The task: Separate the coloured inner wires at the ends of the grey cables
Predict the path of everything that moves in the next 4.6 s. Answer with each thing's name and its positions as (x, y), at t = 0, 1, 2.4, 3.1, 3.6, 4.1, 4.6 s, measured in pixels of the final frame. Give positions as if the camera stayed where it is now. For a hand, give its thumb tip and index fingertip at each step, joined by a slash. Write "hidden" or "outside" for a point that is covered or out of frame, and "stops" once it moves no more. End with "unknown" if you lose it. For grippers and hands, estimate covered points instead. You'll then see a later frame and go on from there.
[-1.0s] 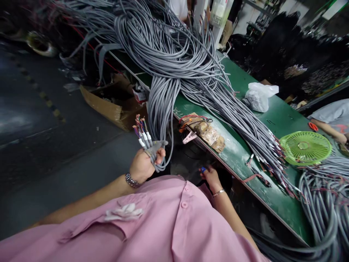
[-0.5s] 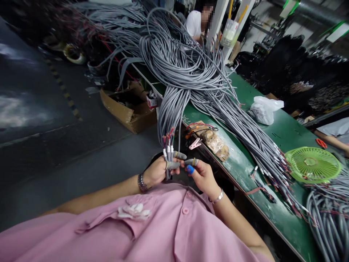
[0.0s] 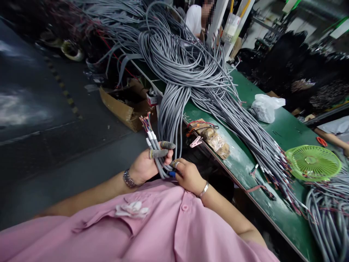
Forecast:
bunch of grey cables with coloured wire ends: (156, 148) (150, 147) (154, 150) (157, 142) (169, 152) (178, 159) (170, 151)
left hand: (166, 153)/(172, 147) (161, 147)/(167, 144) (164, 161)/(171, 158) (169, 150)/(178, 145) (182, 156)/(181, 160) (187, 170)/(180, 176) (182, 159)/(181, 164)
right hand: (175, 174)/(169, 168) (182, 172)/(175, 161) (186, 171)/(178, 161) (179, 166)/(177, 170) (177, 176)/(176, 169) (185, 164)/(186, 164) (187, 158)/(186, 159)

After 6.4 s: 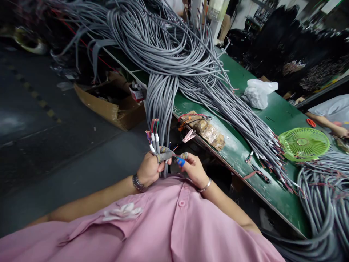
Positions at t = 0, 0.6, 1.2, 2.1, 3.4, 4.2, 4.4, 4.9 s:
bunch of grey cables with coloured wire ends: (157, 147) (161, 150) (161, 147) (172, 140) (172, 139) (166, 141) stops
left hand: (172, 153)/(170, 159) (175, 157)/(172, 163) (174, 156)/(172, 161) (182, 149)/(180, 152) (179, 148)/(179, 150) (179, 149)/(177, 153) (179, 149)/(177, 153) (179, 151)/(177, 156)
right hand: (179, 160)/(179, 163) (180, 153)/(181, 153) (193, 143)/(189, 148) (196, 129)/(188, 134) (198, 130)/(188, 133) (194, 132)/(188, 137) (194, 132)/(189, 136) (198, 132)/(187, 137)

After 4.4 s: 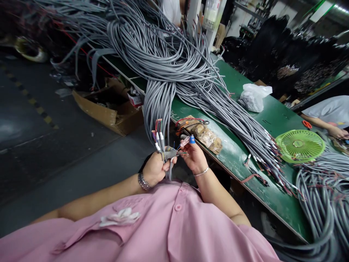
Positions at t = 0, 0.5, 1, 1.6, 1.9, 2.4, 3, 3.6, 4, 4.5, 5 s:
bunch of grey cables with coloured wire ends: (162, 146) (163, 149) (167, 156) (164, 146) (165, 145) (166, 147) (170, 156) (166, 154) (165, 155) (158, 151) (159, 148)
left hand: (176, 153)/(174, 157) (176, 155)/(174, 161) (180, 162)/(177, 167) (178, 153)/(174, 158) (178, 154)/(175, 158) (178, 155)/(175, 159) (179, 165)/(176, 171) (179, 163)/(177, 170) (177, 162)/(176, 169) (172, 155)/(171, 161) (170, 154)/(171, 159)
right hand: (191, 136)/(185, 140) (194, 136)/(184, 141) (178, 157)/(180, 157) (191, 137)/(185, 142) (193, 137)/(184, 141) (195, 136)/(183, 143) (178, 157)/(177, 158) (182, 153)/(182, 156) (177, 157)/(179, 157) (176, 155)/(179, 156) (194, 141)/(185, 147)

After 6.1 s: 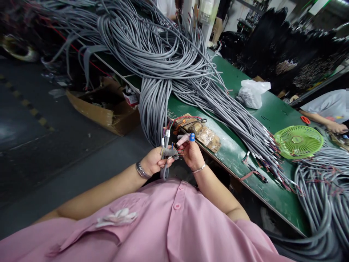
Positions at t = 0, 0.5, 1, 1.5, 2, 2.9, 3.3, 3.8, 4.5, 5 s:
bunch of grey cables with coloured wire ends: (166, 143) (161, 146) (162, 146) (161, 148) (160, 147) (157, 147) (158, 147) (157, 149) (165, 155) (166, 157)
left hand: (173, 153)/(175, 156) (172, 152)/(173, 157) (175, 152)/(176, 154) (174, 153)/(175, 158) (175, 151)/(175, 154) (173, 151)/(174, 155) (174, 150)/(175, 155) (172, 154)/(171, 159) (178, 162)/(175, 168) (177, 164)/(176, 170)
right hand: (192, 134)/(181, 139) (190, 136)/(182, 139) (190, 132)/(181, 138) (194, 135)/(181, 140) (189, 136)/(182, 139) (189, 137)/(183, 139) (190, 134)/(182, 139) (192, 137)/(181, 143) (179, 156)/(177, 157) (174, 157)/(176, 158)

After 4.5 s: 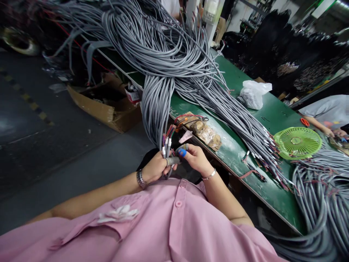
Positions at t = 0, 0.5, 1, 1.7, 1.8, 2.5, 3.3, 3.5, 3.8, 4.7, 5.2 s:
bunch of grey cables with coloured wire ends: (167, 151) (168, 153) (160, 150) (162, 151) (163, 152) (159, 150) (164, 141) (165, 140) (166, 141) (161, 142) (160, 145)
left hand: (180, 159)/(177, 164) (179, 161)/(177, 166) (174, 157)/(173, 160) (174, 157)/(175, 164) (174, 158)/(175, 164) (173, 155)/(173, 160) (178, 149)/(179, 153) (180, 148)/(180, 152) (180, 150)/(178, 153) (177, 148)/(176, 153) (177, 151)/(177, 155)
right hand: (181, 152)/(179, 154) (177, 154)/(178, 155) (174, 152)/(177, 153) (173, 153)/(177, 155) (173, 154)/(177, 156) (176, 152)/(176, 153) (191, 133)/(183, 136) (192, 132)/(184, 136) (193, 132)/(184, 136) (191, 134)/(185, 136) (193, 132)/(184, 138)

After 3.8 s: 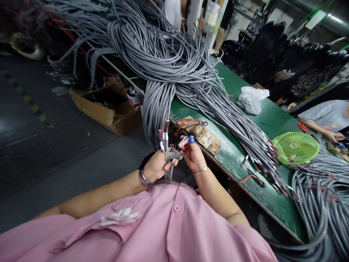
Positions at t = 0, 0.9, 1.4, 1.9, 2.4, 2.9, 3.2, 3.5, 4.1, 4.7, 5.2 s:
bunch of grey cables with coloured wire ends: (165, 146) (161, 146) (160, 149) (159, 147) (158, 149) (168, 156) (162, 152) (162, 153) (157, 152) (158, 150) (163, 145)
left hand: (179, 154)/(177, 158) (176, 152)/(175, 157) (176, 155)/(176, 159) (175, 152)/(175, 157) (174, 155)/(173, 160) (179, 164)/(177, 169) (176, 158)/(174, 163) (177, 161)/(175, 167) (171, 156)/(174, 162) (173, 157)/(173, 160) (179, 151)/(177, 156)
right hand: (192, 136)/(183, 141) (190, 138)/(184, 141) (192, 137)/(183, 142) (190, 137)/(184, 140) (190, 142)/(180, 148) (177, 157)/(179, 158) (179, 155)/(180, 156) (176, 154)/(177, 157) (177, 153)/(178, 155) (190, 142)/(183, 147) (191, 137)/(185, 142)

